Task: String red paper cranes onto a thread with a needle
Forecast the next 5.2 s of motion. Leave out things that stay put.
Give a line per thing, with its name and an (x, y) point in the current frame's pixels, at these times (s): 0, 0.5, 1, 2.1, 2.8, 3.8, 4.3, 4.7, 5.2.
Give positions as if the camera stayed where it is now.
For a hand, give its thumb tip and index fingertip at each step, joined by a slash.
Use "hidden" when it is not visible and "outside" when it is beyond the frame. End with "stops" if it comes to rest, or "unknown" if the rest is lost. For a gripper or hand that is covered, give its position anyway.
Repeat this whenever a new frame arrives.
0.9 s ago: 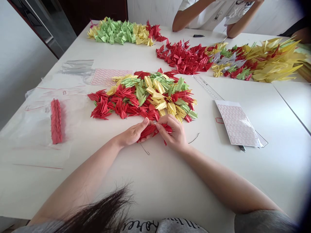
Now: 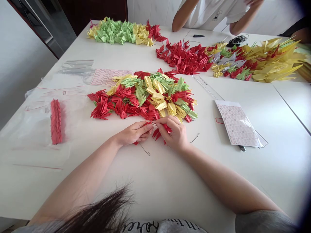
stack of folded red paper cranes: (143, 132) hidden hidden (125, 124) stops
red paper cranes on black thread: (161, 133) (163, 132) (165, 132) (160, 134) (156, 131) (157, 135) (155, 133) stops
thin wire needle: (145, 150) (145, 150) (145, 150) (145, 150) (145, 150) (145, 150) (145, 150) (142, 146) (144, 156)
left hand: (157, 124)/(148, 133) (160, 129)/(153, 139) (152, 117)/(145, 128) (159, 129)/(157, 123) (158, 126)/(156, 125) (156, 133)/(157, 123) (156, 126)/(154, 121) (154, 124)/(151, 122) (155, 125)/(153, 124)
right hand: (158, 123)/(154, 124) (160, 124)/(158, 127) (169, 116)/(163, 114) (161, 124)/(157, 124) (161, 128)/(156, 132) (163, 128)/(156, 125) (165, 131)/(161, 130) (147, 154)/(145, 153) (158, 159)/(155, 165)

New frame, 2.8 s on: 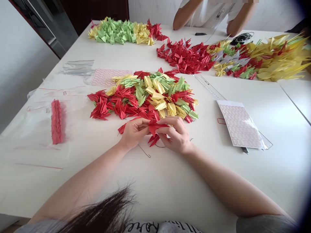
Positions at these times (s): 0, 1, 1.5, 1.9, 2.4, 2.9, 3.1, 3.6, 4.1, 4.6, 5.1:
thin wire needle: (145, 151) (145, 151) (145, 151) (141, 146) (143, 157) (144, 157) (144, 160) (162, 122) (164, 120) (158, 121) (157, 123)
left hand: (157, 127)/(155, 126) (155, 134)/(156, 124) (155, 127)/(153, 122) (153, 125)/(150, 122) (154, 126)/(152, 125) (154, 127)/(154, 124) (156, 126)/(152, 124) (153, 123)/(152, 119) (153, 120)/(152, 124) (154, 121)/(152, 125) (155, 122)/(152, 128)
right hand: (160, 129)/(155, 132) (161, 129)/(155, 126) (163, 132)/(159, 132) (146, 154)/(144, 154) (157, 159)/(154, 166) (160, 161)/(154, 164) (151, 156)/(149, 161) (165, 120)/(164, 113) (168, 114)/(163, 114) (160, 120)/(159, 120) (161, 121)/(158, 122)

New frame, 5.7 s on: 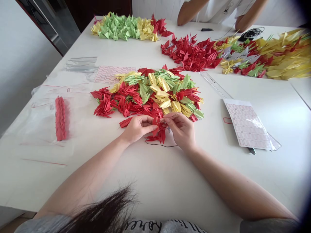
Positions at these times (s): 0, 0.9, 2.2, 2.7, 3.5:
left hand: (162, 127)/(158, 125) (162, 125)/(158, 128) (154, 127)/(157, 125) stops
right hand: (165, 118)/(164, 119) (167, 118)/(165, 118) (167, 127)/(160, 127) stops

